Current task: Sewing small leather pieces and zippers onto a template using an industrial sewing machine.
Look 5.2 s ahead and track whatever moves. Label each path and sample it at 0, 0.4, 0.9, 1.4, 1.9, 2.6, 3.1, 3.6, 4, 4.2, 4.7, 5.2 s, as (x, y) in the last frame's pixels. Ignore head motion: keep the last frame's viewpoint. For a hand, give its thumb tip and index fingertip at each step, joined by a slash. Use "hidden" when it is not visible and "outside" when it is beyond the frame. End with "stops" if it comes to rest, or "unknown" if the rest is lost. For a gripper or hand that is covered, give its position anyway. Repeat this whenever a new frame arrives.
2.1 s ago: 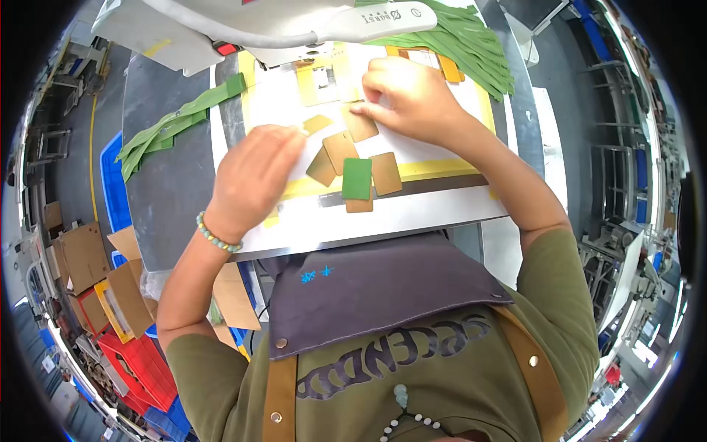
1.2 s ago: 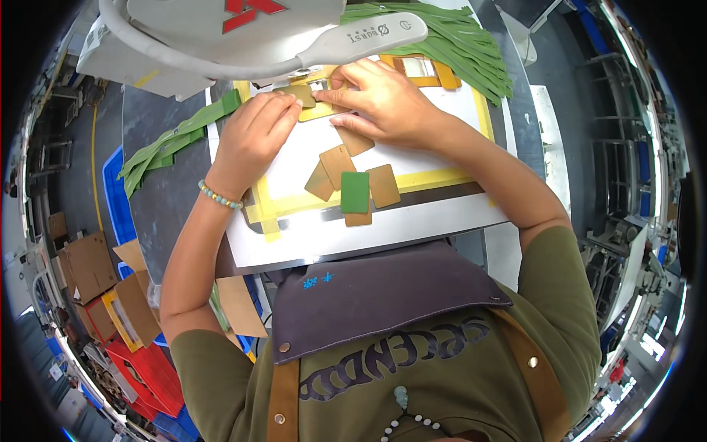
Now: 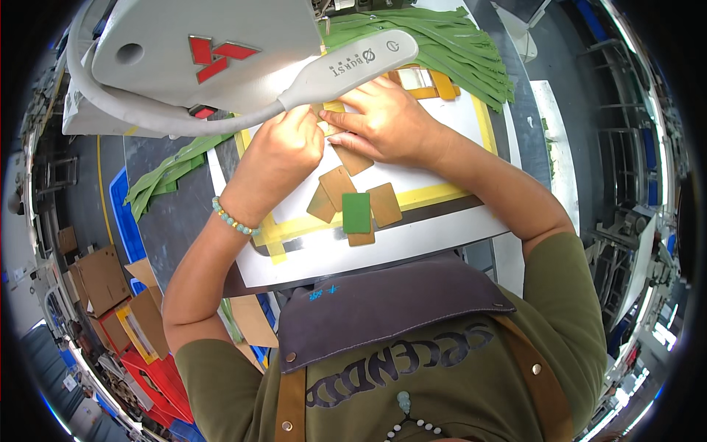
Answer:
small tan and green leather piece: (313, 111) (315, 111) (319, 111) (299, 117) (309, 110) (305, 109) stops
green zipper: hidden hidden hidden hidden hidden (377, 42) (373, 93) (371, 94) (386, 86) (389, 90) (380, 92) (366, 95)
yellow hinged template flap: hidden hidden (317, 37) (317, 37) (317, 37) (317, 37) (317, 37) hidden hidden hidden (330, 99) (335, 108)
left hand: (298, 141)/(307, 126) (297, 136)/(304, 122) (291, 135)/(299, 127) (279, 138)/(290, 116) (293, 137)/(314, 114) (291, 133)/(301, 118) (281, 131)/(296, 114) (301, 134)/(312, 116) (305, 133)/(314, 117) stops
right hand: (333, 143)/(329, 118) (337, 123)/(341, 108) (340, 103)/(336, 96) (328, 146)/(314, 122) (323, 149)/(321, 123) (372, 20)/(379, 21) (404, 89)/(386, 81) (398, 96)/(377, 88) (491, 74)/(457, 52) (463, 74)/(433, 43) (379, 31)/(339, 8) (380, 95)/(369, 95)

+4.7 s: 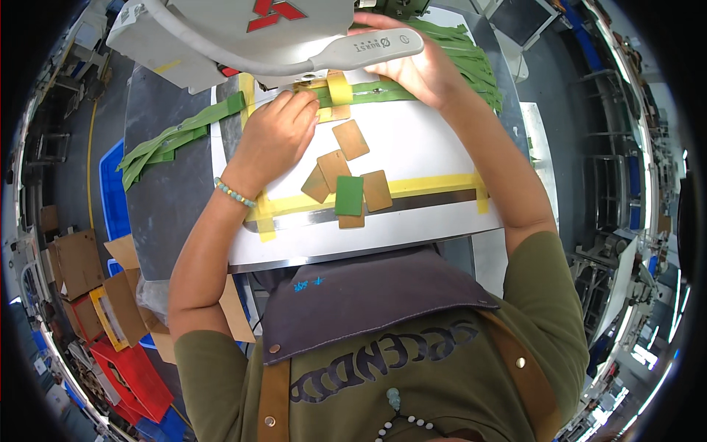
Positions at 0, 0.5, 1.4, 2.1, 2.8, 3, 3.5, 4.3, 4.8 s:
small tan and green leather piece: (307, 95) (307, 96) (305, 98) (320, 97) (324, 96) (325, 95) (328, 101) stops
green zipper: (382, 91) (369, 91) (396, 88) (414, 86) stops
yellow hinged template flap: (339, 88) (340, 100) (336, 93) (341, 101) (341, 103) hidden hidden hidden hidden
left hand: (312, 121)/(314, 106) (311, 120)/(316, 109) (294, 127)/(298, 108) (313, 135)/(317, 105) (315, 130)/(318, 105) (317, 131)/(321, 104) (310, 131)/(319, 103) (320, 132)/(321, 101) (304, 141)/(319, 112)
right hand: (392, 34)/(359, 11) (381, 94)/(372, 92) (345, 134)/(324, 107) (358, 117)/(346, 101) (352, 130)/(341, 103) (345, 138)/(330, 111) (348, 133)/(337, 113) (343, 135)/(332, 106) (343, 140)/(339, 111)

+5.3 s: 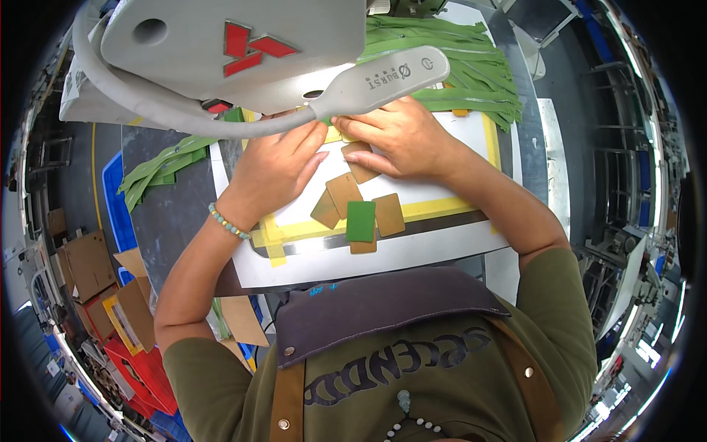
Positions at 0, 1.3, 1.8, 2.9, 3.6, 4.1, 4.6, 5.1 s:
small tan and green leather piece: (328, 120) (327, 112) (329, 114) (329, 107) (325, 111) (332, 134) (209, 149) (222, 149)
green zipper: (425, 101) (419, 97) (426, 99) (444, 93) (457, 99) (404, 148) (235, 217) (160, 190)
left hand: (316, 159)/(323, 128) (315, 146)/(324, 131) (316, 146)/(326, 131) (311, 136)/(319, 119) (285, 141)/(288, 111) (303, 160)/(301, 117) (184, 152)/(215, 147) (108, 189)/(122, 173)
right hand: (351, 160)/(346, 129) (361, 138)/(356, 127) (362, 140)/(354, 128) (357, 128)/(348, 115) (363, 122)/(358, 106) (366, 160)/(375, 152) (367, 265)/(349, 240) (342, 165)/(334, 142)

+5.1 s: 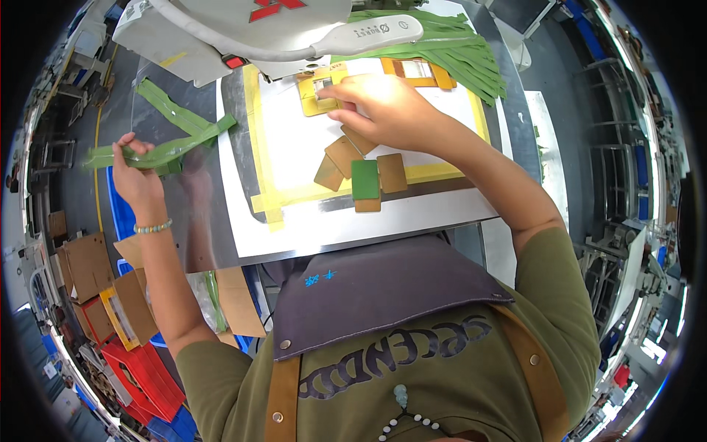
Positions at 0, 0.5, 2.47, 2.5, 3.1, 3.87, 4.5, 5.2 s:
small tan and green leather piece: (226, 123) hidden (228, 104) stops
green zipper: (166, 152) (180, 150) (182, 133) stops
small tan and green leather piece: (360, 137) (360, 137) (352, 143) (350, 143) (295, 118) (314, 88) (316, 86) (323, 87)
yellow hinged template flap: (340, 85) (342, 86) (345, 86) (345, 86) (340, 76) (339, 46) (339, 20) (339, 20)
left hand: (117, 148)/(132, 134) (106, 149)/(140, 130) (333, 172)/(351, 150) (328, 174)/(346, 151) (273, 142)/(282, 128) (297, 111)/(309, 95) (300, 109)/(309, 96) (310, 107)/(318, 101)
right hand: (335, 118)/(328, 101) (341, 93)/(353, 90) (356, 129)/(351, 123) (357, 129)/(354, 126) (355, 88)/(337, 72) (359, 97)/(350, 90) (359, 97)/(349, 91) (351, 104)/(336, 88)

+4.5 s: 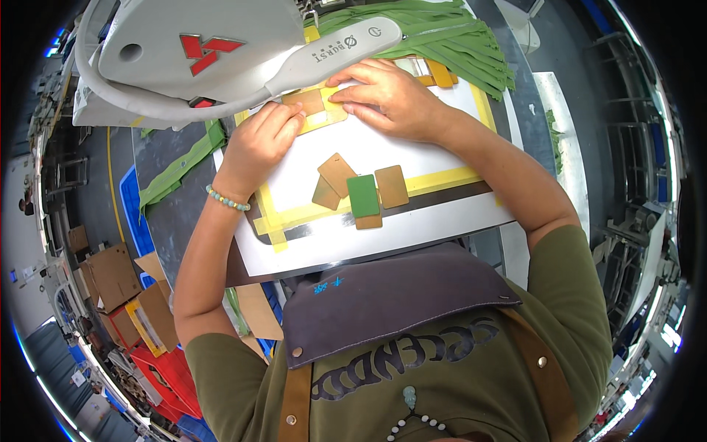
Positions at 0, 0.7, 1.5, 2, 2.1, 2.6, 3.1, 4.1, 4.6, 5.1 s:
green zipper: (425, 32) (425, 32) (425, 32) (425, 32) (425, 32) (404, 33) (354, 90) (369, 83) (354, 90) (353, 88)
left hand: (289, 130)/(296, 116) (300, 127)/(306, 121) (285, 127)/(295, 112) (298, 123)/(305, 110) (293, 125)/(303, 112) (281, 127)/(295, 112) (293, 128)/(304, 111) (310, 131)/(309, 110) stops
right hand: (349, 110)/(338, 105) (342, 118)/(323, 104) (332, 123)/(311, 108) (323, 127)/(317, 114) (331, 112)/(326, 95) (395, 18)/(401, 21) (361, 75)/(364, 76) (329, 49)/(316, 16) (374, 90)/(364, 85) (374, 87)/(366, 84)

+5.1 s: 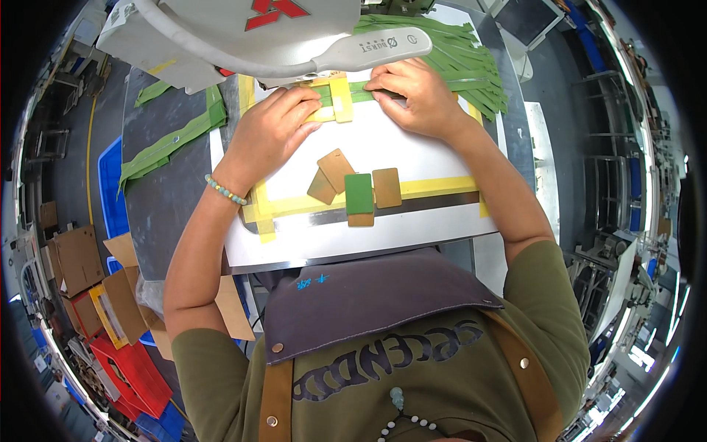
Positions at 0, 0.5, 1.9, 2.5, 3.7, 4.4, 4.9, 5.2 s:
small tan and green leather piece: (308, 94) (307, 91) (319, 96) (325, 98) (322, 102) (327, 100) stops
green zipper: (369, 91) (389, 87) (416, 84) (420, 85) (423, 85) (434, 82) (439, 82) (444, 82)
left hand: (316, 127)/(314, 108) (313, 126)/(314, 105) (307, 142)/(312, 109) (313, 132)/(315, 106) (306, 136)/(315, 114) (301, 125)/(316, 111) stops
right hand: (381, 95)/(375, 91) (537, 419)/(520, 381) (334, 143)/(339, 118) (350, 119)/(339, 104) (340, 136)/(343, 112) (360, 121)/(349, 107) (362, 122)/(352, 107) (363, 120)/(355, 107)

